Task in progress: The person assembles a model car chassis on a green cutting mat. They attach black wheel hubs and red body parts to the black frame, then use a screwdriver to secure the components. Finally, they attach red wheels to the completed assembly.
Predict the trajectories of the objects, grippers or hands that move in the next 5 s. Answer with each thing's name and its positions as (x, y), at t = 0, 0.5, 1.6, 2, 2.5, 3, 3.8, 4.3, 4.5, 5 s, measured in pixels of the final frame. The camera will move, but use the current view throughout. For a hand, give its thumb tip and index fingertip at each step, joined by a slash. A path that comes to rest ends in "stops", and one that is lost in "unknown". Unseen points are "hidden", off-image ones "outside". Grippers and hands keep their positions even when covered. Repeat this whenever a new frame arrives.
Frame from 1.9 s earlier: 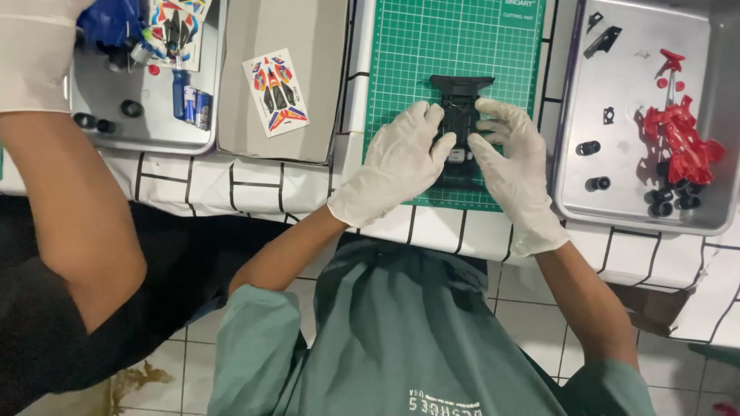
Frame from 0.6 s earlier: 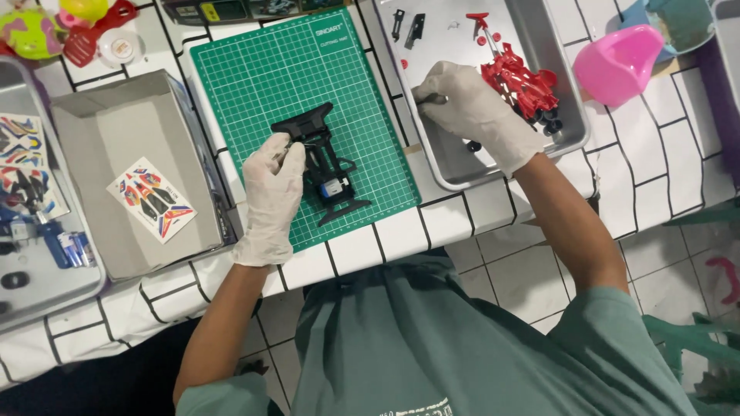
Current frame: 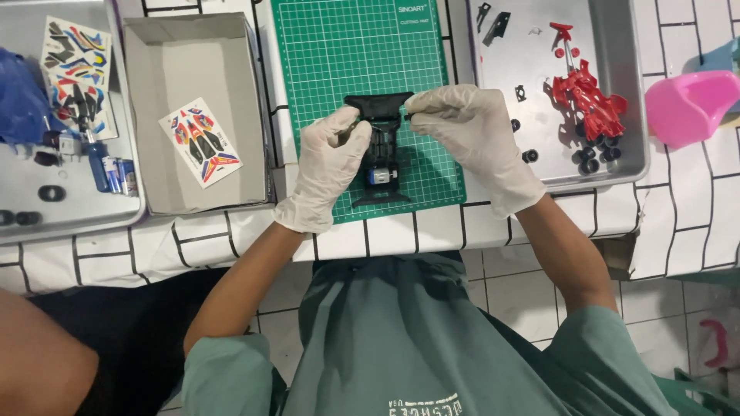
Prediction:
black plastic cover plate: (496, 28) (496, 28) (496, 28) (496, 28) (519, 12) (409, 101) (388, 105) (382, 110) (380, 110) hidden
left hand: (362, 125)/(351, 128) (364, 132)/(364, 111) (365, 131)/(346, 152) (369, 123)/(369, 87) (363, 114)/(339, 140) (377, 118)/(388, 101) (373, 120)/(370, 97) (370, 119)/(373, 102) (378, 120)/(381, 112) (374, 126)/(376, 120)
right hand: (405, 124)/(406, 103) (395, 130)/(396, 124) (389, 128)/(392, 83) (399, 119)/(398, 64) (518, 35)/(515, 5) (422, 117)/(411, 85) (403, 111)/(395, 97) (396, 119)/(394, 117) (394, 121)/(386, 123) (393, 120)/(402, 113)

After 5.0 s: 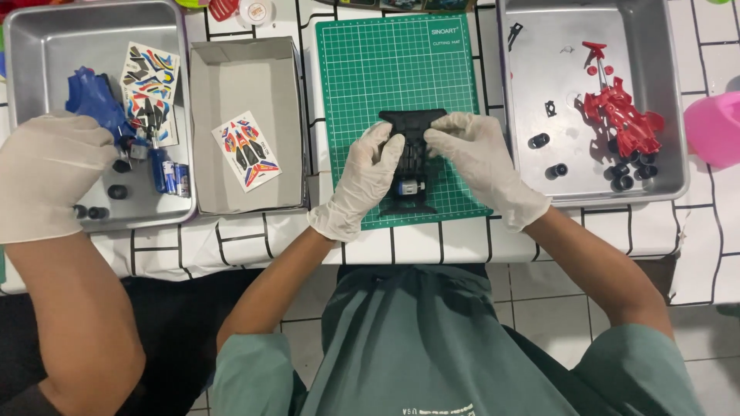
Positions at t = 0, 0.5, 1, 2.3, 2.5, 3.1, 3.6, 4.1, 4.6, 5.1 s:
black model car chassis: (409, 163) (408, 158) (417, 158) (418, 155) (420, 154) (421, 157) (412, 147) (416, 149) (412, 140) (423, 142)
thin black plastic clip: (513, 35) (513, 35) (527, 29) (434, 138) (418, 143) (416, 148) hidden hidden hidden hidden
red car body shell: (623, 120) (623, 120) (623, 120) (623, 120) (623, 120) (623, 120) (623, 120) (623, 120) (623, 113) (555, 105)
left hand: (400, 140)/(403, 135) (390, 130)/(393, 132) (406, 144)/(422, 130) (406, 141)/(400, 110) (406, 152)/(406, 110) (404, 160)/(406, 108) (400, 148)/(392, 115) (403, 151)/(390, 121) (396, 134)/(403, 122) (413, 139)/(417, 127)
right hand: (418, 134)/(427, 129) (454, 109)/(452, 109) (521, 40)/(514, 41) (438, 154)/(431, 134) (430, 153)/(424, 137) (426, 157)/(419, 148) (440, 139)/(442, 123) (430, 141)/(438, 135) (614, 139)/(646, 131) (625, 171)/(635, 149)

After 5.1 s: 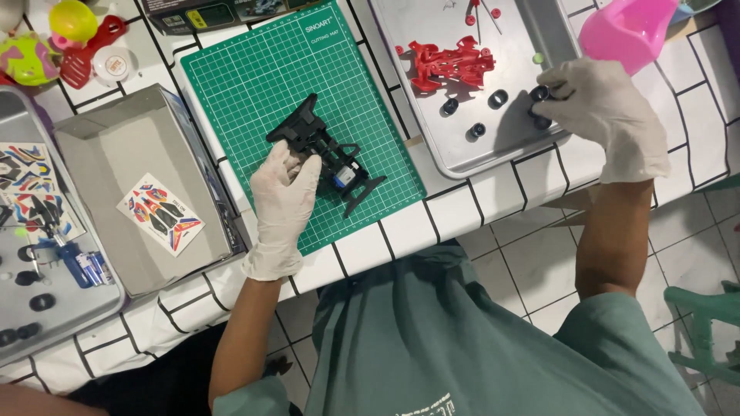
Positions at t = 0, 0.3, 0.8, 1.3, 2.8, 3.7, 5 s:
black wheel with tire: hidden hidden (530, 94) (510, 92) (493, 130) (372, 219) (457, 149)
left hand: (315, 155)/(314, 141) (312, 162)/(298, 193) (290, 150)/(293, 175) (379, 225)/(353, 202) (423, 243)/(412, 205) (378, 227)/(364, 194) (355, 249)/(331, 207)
right hand: (538, 113)/(542, 87) (540, 92)/(530, 88) (506, 100)/(500, 83) (506, 99)/(508, 71) (488, 130)/(483, 111) (383, 228)/(374, 202) (446, 165)/(438, 146)

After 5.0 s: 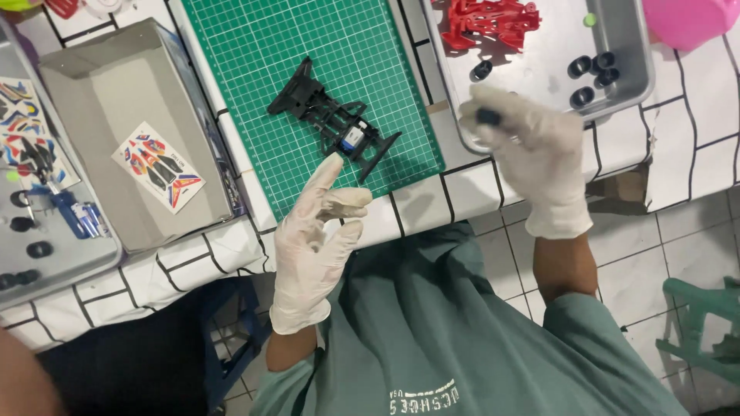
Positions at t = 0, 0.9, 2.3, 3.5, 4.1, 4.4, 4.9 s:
black wheel with tire: (488, 117) (528, 76) stops
black wheel with tire: (602, 62) hidden (608, 46) (399, 201) (403, 217) (401, 214) (503, 136)
left hand: (363, 222)/(340, 173) (367, 217)/(347, 154) (371, 226)/(355, 165) (399, 207)/(388, 184) (394, 227)/(390, 214) (390, 223)/(394, 200) (402, 229)/(365, 155)
right hand: (471, 135)/(465, 111) (522, 84)/(522, 53) (603, 58)/(602, 30) (418, 203)/(402, 168) (414, 225)/(422, 138) (408, 226)/(404, 145) (388, 229)/(377, 197)

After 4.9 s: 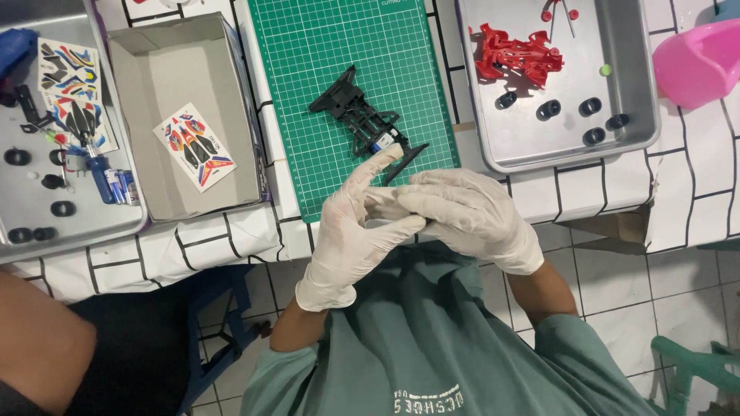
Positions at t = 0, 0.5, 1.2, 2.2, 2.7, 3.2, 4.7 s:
black wheel with tire: (524, 155) (610, 106) (616, 106) hidden hidden hidden hidden
left hand: (425, 225)/(400, 153) (405, 217)/(395, 159) (410, 216)/(401, 159) (408, 216)/(401, 158) (406, 215)/(399, 159) (411, 219)/(405, 161) (422, 213)/(415, 158)
right hand: (409, 226)/(404, 194) (588, 109)/(603, 82) (632, 117)/(604, 110) (594, 105)/(600, 93) (598, 105)/(596, 89) (592, 111)/(593, 91) (633, 117)/(595, 93)

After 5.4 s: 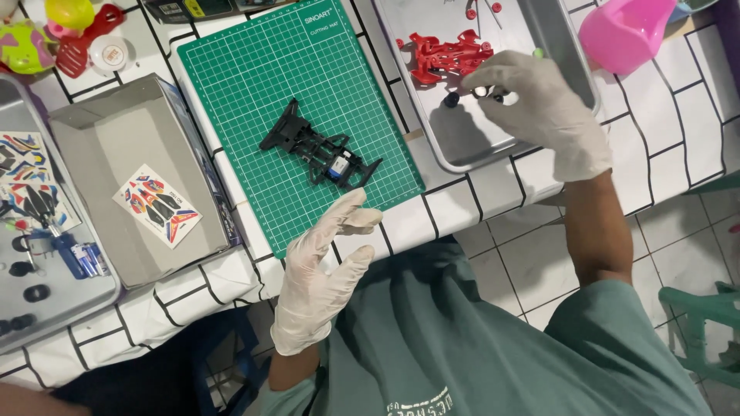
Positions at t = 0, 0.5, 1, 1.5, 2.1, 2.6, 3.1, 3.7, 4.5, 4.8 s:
black wheel with tire: (451, 101) (452, 105) (385, 211) (387, 214) (466, 155) (527, 88) (372, 194) (304, 212) (321, 216) (327, 224)
thin metal axle: (494, 16) (494, 16) (494, 16) (494, 16) (494, 16) (494, 16) (494, 16) (496, 15) (366, 233) (343, 238)
left hand: (375, 248)/(357, 193) (388, 239)/(372, 189) (388, 221)/(373, 201) (373, 236)/(371, 216) (353, 234)/(323, 191) (356, 225)/(328, 181) (382, 207)/(367, 181) (322, 216)/(303, 199) (332, 217)/(317, 208) (329, 227)/(326, 212)
right hand: (482, 97)/(462, 85) (446, 115)/(436, 91) (402, 218)/(384, 190) (396, 225)/(384, 192) (443, 169)/(450, 138) (510, 80)/(510, 78) (405, 216)/(380, 203) (509, 20)/(507, 26) (373, 215)/(358, 220) (363, 238)/(355, 230)

